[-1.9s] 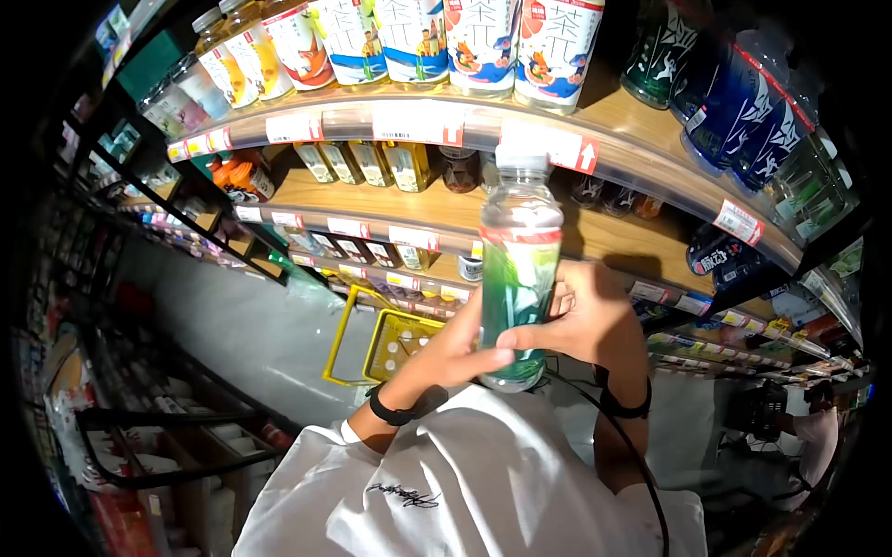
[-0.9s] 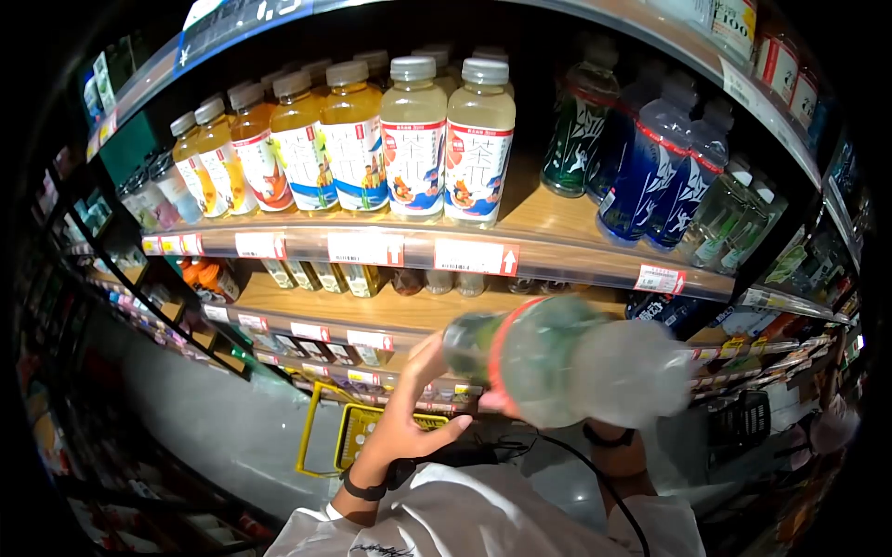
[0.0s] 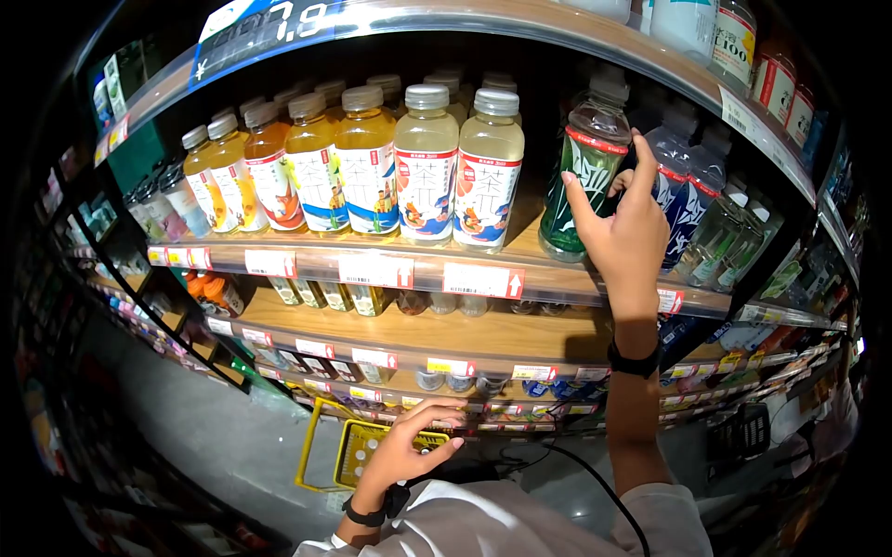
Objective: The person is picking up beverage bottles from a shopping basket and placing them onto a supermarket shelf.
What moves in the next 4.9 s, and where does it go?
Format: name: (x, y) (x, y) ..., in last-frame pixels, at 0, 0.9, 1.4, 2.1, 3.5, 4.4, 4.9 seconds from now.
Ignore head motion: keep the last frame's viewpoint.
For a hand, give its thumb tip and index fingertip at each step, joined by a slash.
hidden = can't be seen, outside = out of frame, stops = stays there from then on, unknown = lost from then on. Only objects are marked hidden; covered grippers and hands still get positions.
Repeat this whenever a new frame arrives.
blue sports drink bottle: (666, 167) (652, 183) (655, 184) (639, 298) (705, 283) (648, 191) (642, 189)
left hand: (460, 439)/(463, 415) (461, 451)/(461, 428) (463, 458)/(462, 437) (465, 432)/(451, 382) (429, 415)/(429, 385) (420, 416)/(420, 397) (423, 422)/(424, 407)
right hand: (570, 175)/(636, 133) (633, 180)/(692, 159) (630, 197)/(696, 175) (578, 333)/(681, 271) (654, 271)/(692, 251) (643, 190)/(687, 159) (672, 201)/(714, 203)

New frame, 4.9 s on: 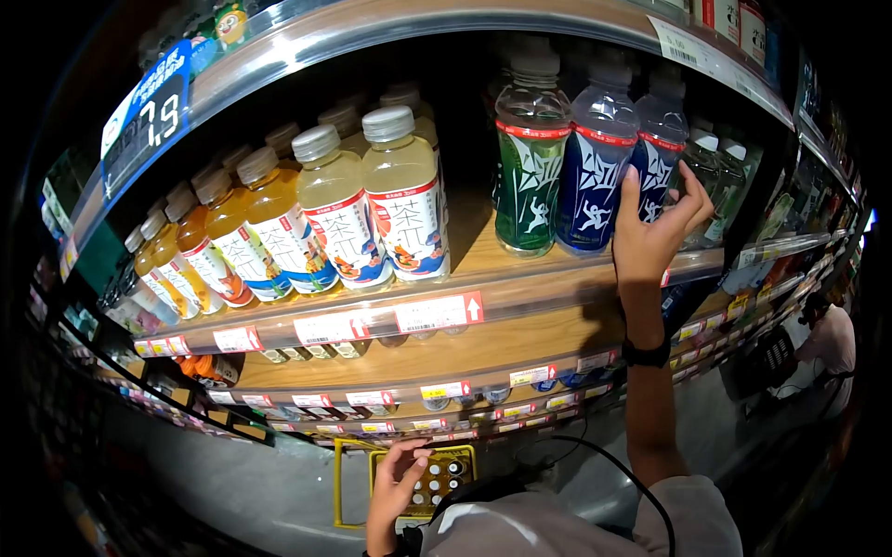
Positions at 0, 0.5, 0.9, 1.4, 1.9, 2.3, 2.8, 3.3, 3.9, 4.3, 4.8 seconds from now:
blue sports drink bottle: (656, 153) (653, 157) (679, 169) (710, 241) (490, 409) (486, 420) (510, 405) (708, 251) (672, 167) (658, 162) (646, 157)
left hand: (425, 456)/(423, 440) (441, 460)/(444, 448) (438, 462)/(441, 451) (452, 462)/(452, 448) (497, 481)/(470, 423) (468, 479)/(481, 443) (485, 469)/(473, 425) (395, 454)/(394, 444) (383, 453)/(384, 447) (397, 444)/(397, 440) (420, 431)/(421, 428)
right hand: (630, 168)/(680, 157) (628, 173)/(678, 156) (640, 185)/(709, 186) (679, 238)/(772, 271) (476, 440)/(513, 331) (480, 458)/(505, 343) (490, 463)/(518, 345) (657, 235)/(734, 214) (637, 182)/(720, 147) (626, 183)/(688, 161) (622, 187)/(664, 158)

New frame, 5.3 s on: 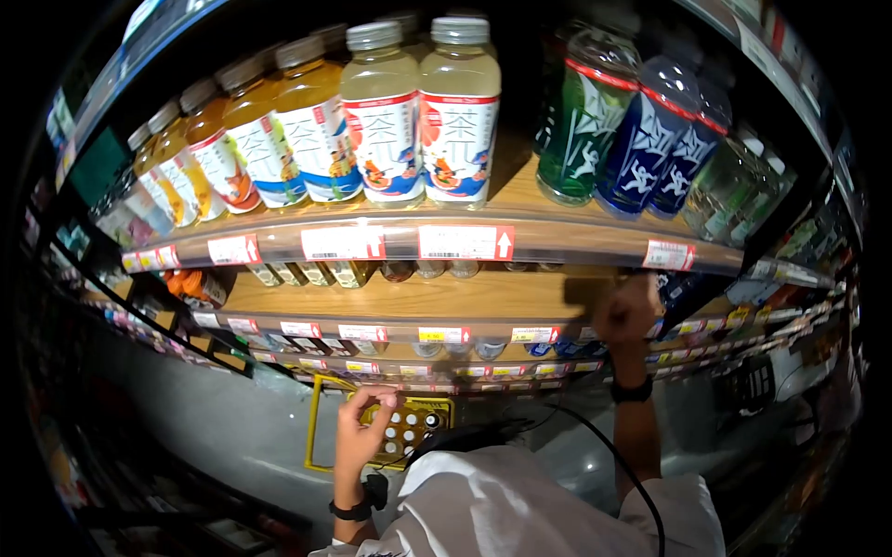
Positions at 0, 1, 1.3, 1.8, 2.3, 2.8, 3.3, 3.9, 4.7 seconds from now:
orange sports drink bottle: hidden (605, 263) (603, 302) (497, 385) (494, 401) (565, 326) (601, 255) (597, 237) hidden
left hand: (392, 395)/(392, 391) (378, 412)/(379, 408) (417, 409)/(413, 396) (493, 433)/(478, 400) (487, 440)/(485, 410) (460, 410)/(460, 381) (377, 404)/(378, 394) (370, 417)/(367, 405) (374, 432)/(366, 421)
right hand: (612, 282)/(616, 285) (589, 268)/(606, 253) (581, 311)/(618, 282) (488, 396)/(497, 352) (492, 415)/(492, 364) (544, 347)/(579, 306) (594, 253)/(619, 225) (594, 228)/(606, 206) (562, 219)/(572, 193)

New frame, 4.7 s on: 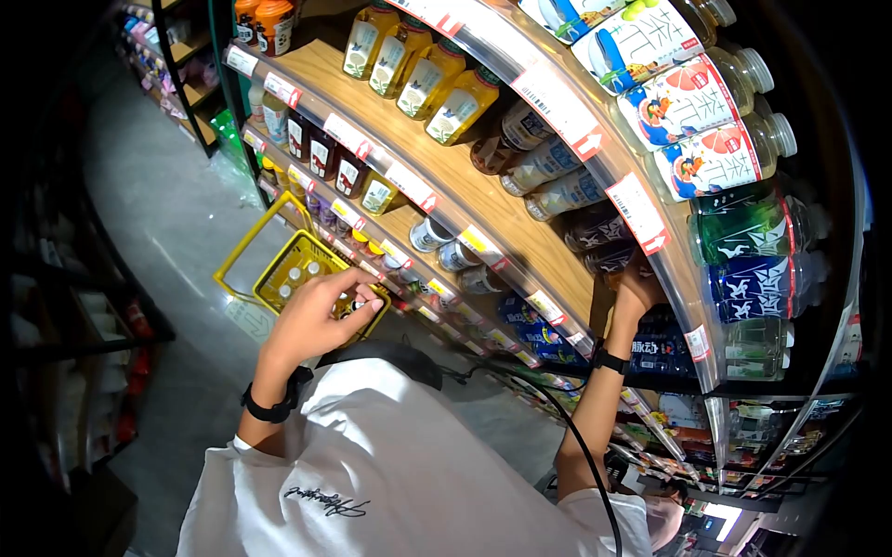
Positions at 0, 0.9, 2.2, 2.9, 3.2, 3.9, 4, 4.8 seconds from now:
purple sports drink bottle: (613, 256) (628, 317) (567, 338) (628, 279) (612, 264) (618, 257) (616, 257) hidden
left hand: (378, 302)/(373, 283) (430, 324)/(428, 301) (479, 374)/(515, 316) (409, 292)/(418, 275) (384, 279)/(392, 262) (355, 271)/(358, 259) (358, 284)/(355, 279) (384, 279)/(380, 275)
right hand: (640, 247)/(658, 238) (618, 325)/(672, 348) (556, 355)/(581, 315) (614, 266)/(655, 270) (617, 254)/(639, 253) (591, 252)/(599, 281) (590, 252)/(596, 288) (597, 228)/(617, 229)

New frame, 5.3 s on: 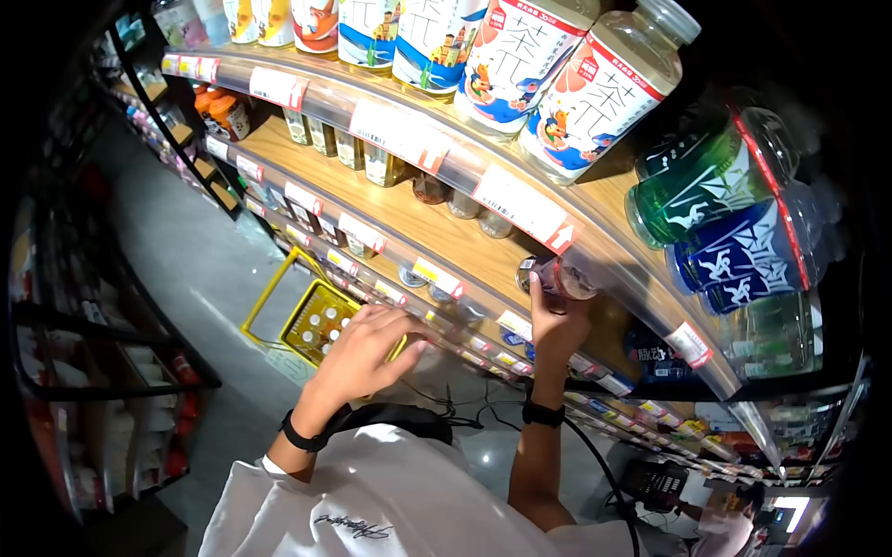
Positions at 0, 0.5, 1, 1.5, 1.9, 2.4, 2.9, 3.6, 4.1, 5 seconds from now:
purple sports drink bottle: (557, 278) (495, 316) (381, 359) (365, 362) (384, 354) (548, 295) (559, 252) (553, 253) (542, 248) (554, 244)
left hand: (423, 347)/(426, 330) (351, 357)/(351, 327) (359, 432)/(371, 364) (341, 433)/(346, 378) (326, 385)/(313, 332) (256, 341)/(245, 320) (260, 352)/(250, 330) (284, 357)/(273, 333) (297, 354)/(287, 334) (292, 357)/(283, 342)
right hand: (533, 275)/(559, 267) (497, 313)/(523, 296) (344, 381)/(378, 359) (342, 380)/(367, 370) (353, 366)/(381, 346) (536, 295)/(572, 279) (548, 246)/(577, 245) (534, 249)/(568, 256) (523, 246)/(533, 248) (602, 318)/(627, 320)

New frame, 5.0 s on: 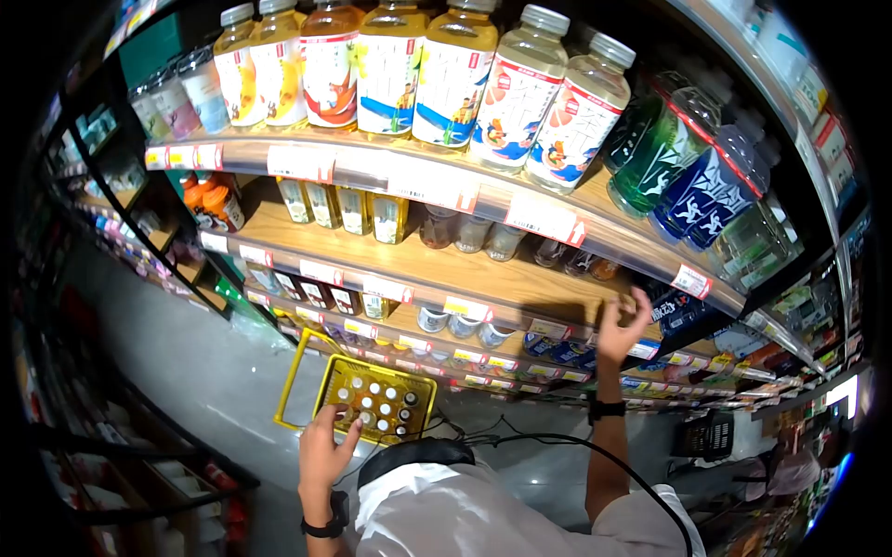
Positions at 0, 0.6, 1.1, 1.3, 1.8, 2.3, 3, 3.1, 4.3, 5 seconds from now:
blue bottle with light blue cap: (666, 306) (660, 309) (611, 324) (566, 348) (456, 402) (477, 414) (640, 332) (650, 323) (658, 306) (662, 294)
left hand: (360, 419)/(345, 408) (436, 385)/(422, 371) (494, 375)/(474, 355) (525, 386)/(497, 337) (461, 443)/(453, 424) (456, 460)/(435, 432) (517, 439)/(506, 428) (524, 436)/(511, 427) (522, 418)/(509, 406) (514, 435)/(500, 426)
right hand: (613, 294)/(634, 288) (646, 294)/(670, 298) (632, 306)/(603, 296) (541, 371)/(547, 324) (467, 427)/(463, 388) (459, 455)/(463, 417) (653, 332)/(660, 312) (644, 326)/(667, 310) (653, 321)/(674, 314) (576, 339)/(580, 341)

